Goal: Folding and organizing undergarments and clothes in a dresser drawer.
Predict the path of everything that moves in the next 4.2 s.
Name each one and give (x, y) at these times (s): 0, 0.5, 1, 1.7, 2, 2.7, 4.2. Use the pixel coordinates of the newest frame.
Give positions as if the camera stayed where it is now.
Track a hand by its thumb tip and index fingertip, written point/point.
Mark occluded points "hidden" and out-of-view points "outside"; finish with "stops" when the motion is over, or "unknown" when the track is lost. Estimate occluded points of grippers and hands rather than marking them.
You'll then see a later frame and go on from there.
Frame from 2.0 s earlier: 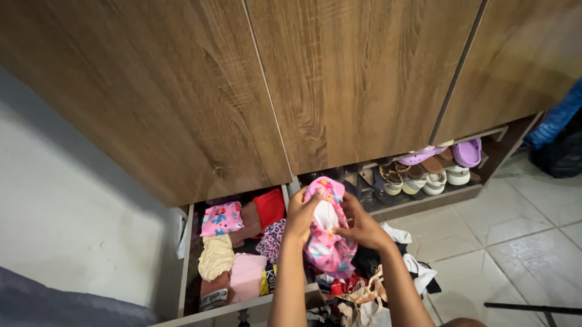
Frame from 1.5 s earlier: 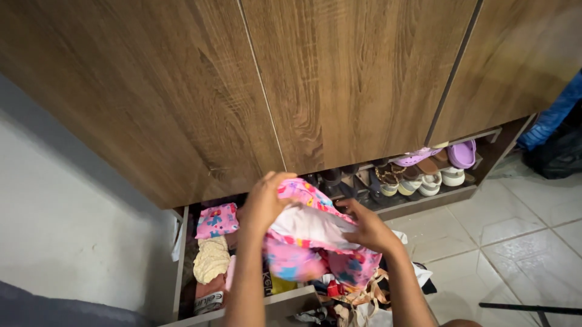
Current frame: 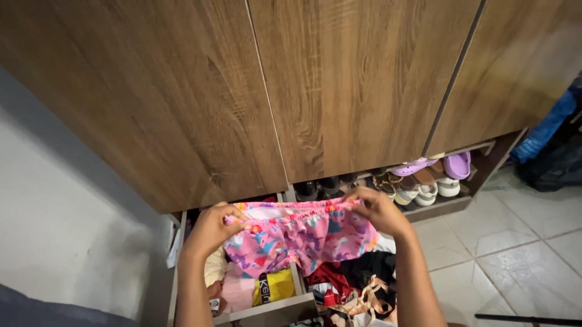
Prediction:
pink patterned shorts: (300, 234) (306, 230) (284, 226) (265, 226) (277, 244) (279, 215) (300, 234)
left hand: (244, 228)/(246, 219) (238, 221)/(234, 219) (220, 222)/(220, 218) (248, 227)/(258, 221) (256, 247)/(265, 225) (272, 188)/(265, 173) (244, 213)/(238, 220)
right hand: (349, 209)/(345, 202) (355, 175)/(350, 175) (336, 158)/(334, 160) (265, 228)/(268, 211) (283, 228)/(282, 210) (296, 189)/(295, 165) (352, 197)/(342, 184)

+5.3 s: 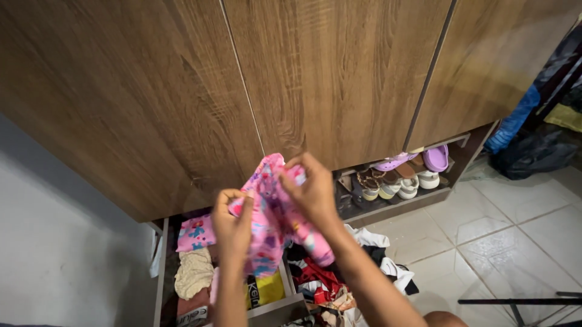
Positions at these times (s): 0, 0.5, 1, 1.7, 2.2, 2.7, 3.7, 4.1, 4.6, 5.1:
pink patterned shorts: (273, 213) (281, 233) (286, 226) (277, 225) (281, 177) (284, 216) (291, 243) (302, 244) (298, 236) (275, 210)
left hand: (252, 196)/(248, 199) (257, 201)/(263, 200) (263, 213)/(249, 193) (268, 193)/(265, 182) (241, 152)/(234, 138) (236, 177)/(237, 195) (252, 215)/(249, 205) (262, 218)/(250, 201) (269, 220)/(261, 202) (282, 229)/(277, 208)
right hand: (280, 174)/(289, 169) (276, 205)/(278, 187) (284, 191)/(278, 177) (295, 202)/(299, 167) (299, 127)/(303, 117) (298, 159)/(304, 168) (317, 211)/(321, 186) (318, 204)/(318, 181) (320, 206)/(305, 185) (274, 231)/(279, 196)

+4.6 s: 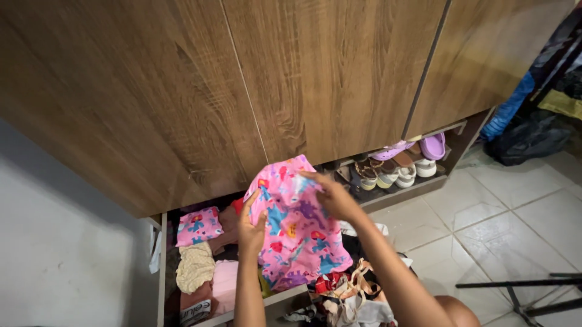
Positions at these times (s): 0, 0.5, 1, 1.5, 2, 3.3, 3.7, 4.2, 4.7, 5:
pink patterned shorts: (296, 225) (272, 199) (275, 201) (286, 214) (298, 218) (290, 234) (292, 230) (294, 206) (296, 222) (303, 224)
left hand: (267, 210)/(258, 193) (279, 219)/(274, 198) (285, 234)/(254, 187) (264, 195)/(249, 175) (261, 199)/(263, 190) (241, 170)/(246, 184) (273, 194)/(267, 179) (277, 168)/(268, 141) (276, 185)/(286, 180) (284, 192)/(294, 186)
right hand: (317, 195)/(301, 174) (272, 220)/(276, 185) (275, 211)/(279, 183) (292, 182)/(281, 175) (302, 187)/(292, 183) (294, 195)/(278, 190) (300, 204)/(295, 188) (296, 183)/(293, 186) (317, 173)/(317, 168) (307, 195)/(310, 168)

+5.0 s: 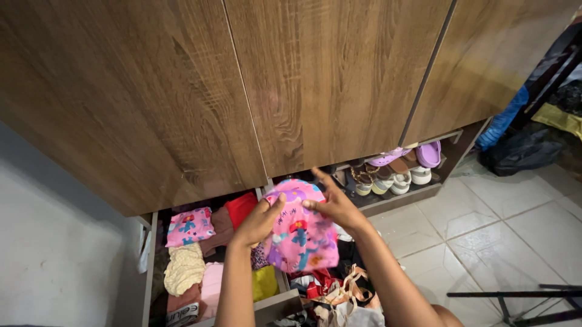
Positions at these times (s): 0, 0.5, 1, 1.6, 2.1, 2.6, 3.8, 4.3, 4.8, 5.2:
pink patterned shorts: (300, 229) (304, 247) (309, 225) (286, 224) (274, 225) (303, 236) (294, 244) (271, 241) (285, 233) (277, 230)
left hand: (282, 197)/(292, 192) (283, 197)/(297, 204) (285, 205)/(267, 191) (272, 222)/(278, 215) (268, 226)/(255, 222) (293, 233)/(286, 221) (277, 220)/(275, 224) (241, 227)/(245, 237) (264, 224)/(263, 224) (253, 226)/(253, 228)
right hand: (305, 200)/(308, 173) (332, 224)/(300, 197) (320, 203)/(317, 194) (306, 217)/(300, 213) (305, 237)/(294, 240) (318, 237)/(315, 226) (312, 234)/(302, 235) (281, 239)/(284, 220) (305, 220)/(307, 219) (311, 221)/(307, 219)

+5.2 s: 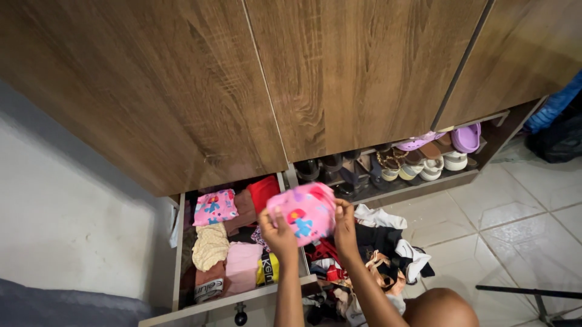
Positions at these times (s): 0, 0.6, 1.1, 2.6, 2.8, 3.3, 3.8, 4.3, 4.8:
pink patterned shorts: (303, 214) (296, 209) (300, 210) (325, 220) (323, 225) (326, 231) (322, 236) (301, 221) (223, 202)
left hand: (278, 209)/(278, 210) (269, 209)/(270, 209) (274, 208)/(275, 208) (305, 209)/(298, 203) (316, 215)/(310, 205) (327, 231)/(324, 220) (317, 217)/(318, 219) (288, 208)/(288, 209) (206, 203)/(212, 213)
right hand: (338, 207)/(334, 204) (327, 214)/(326, 218) (328, 216)/(331, 218) (336, 209)/(337, 202) (331, 211)/(342, 206) (334, 230)/(329, 207) (326, 221)/(325, 218) (331, 216)/(340, 196) (331, 221)/(333, 203)

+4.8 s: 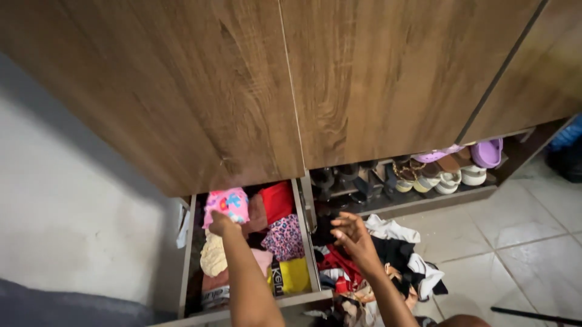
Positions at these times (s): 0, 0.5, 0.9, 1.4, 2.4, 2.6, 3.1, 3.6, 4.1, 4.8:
pink patterned shorts: (228, 205) (218, 209) (235, 209) (236, 201) (215, 206) (222, 204) (227, 206) stops
left hand: (211, 205)/(217, 216) (201, 213)/(207, 224) (223, 191)/(218, 194) (213, 186)/(199, 178) (238, 213)/(229, 197) (235, 211)/(227, 192) (240, 226)/(236, 193) (250, 220)/(237, 195) (345, 250)/(334, 230) (361, 272)/(345, 253)
right hand: (337, 232)/(340, 213) (349, 233)/(351, 214) (354, 234)/(355, 215) (348, 239)/(349, 219) (233, 226)/(220, 200) (239, 221)/(230, 204) (255, 234)/(242, 216) (270, 239)/(254, 217) (328, 233)/(325, 225) (370, 262)/(371, 252)

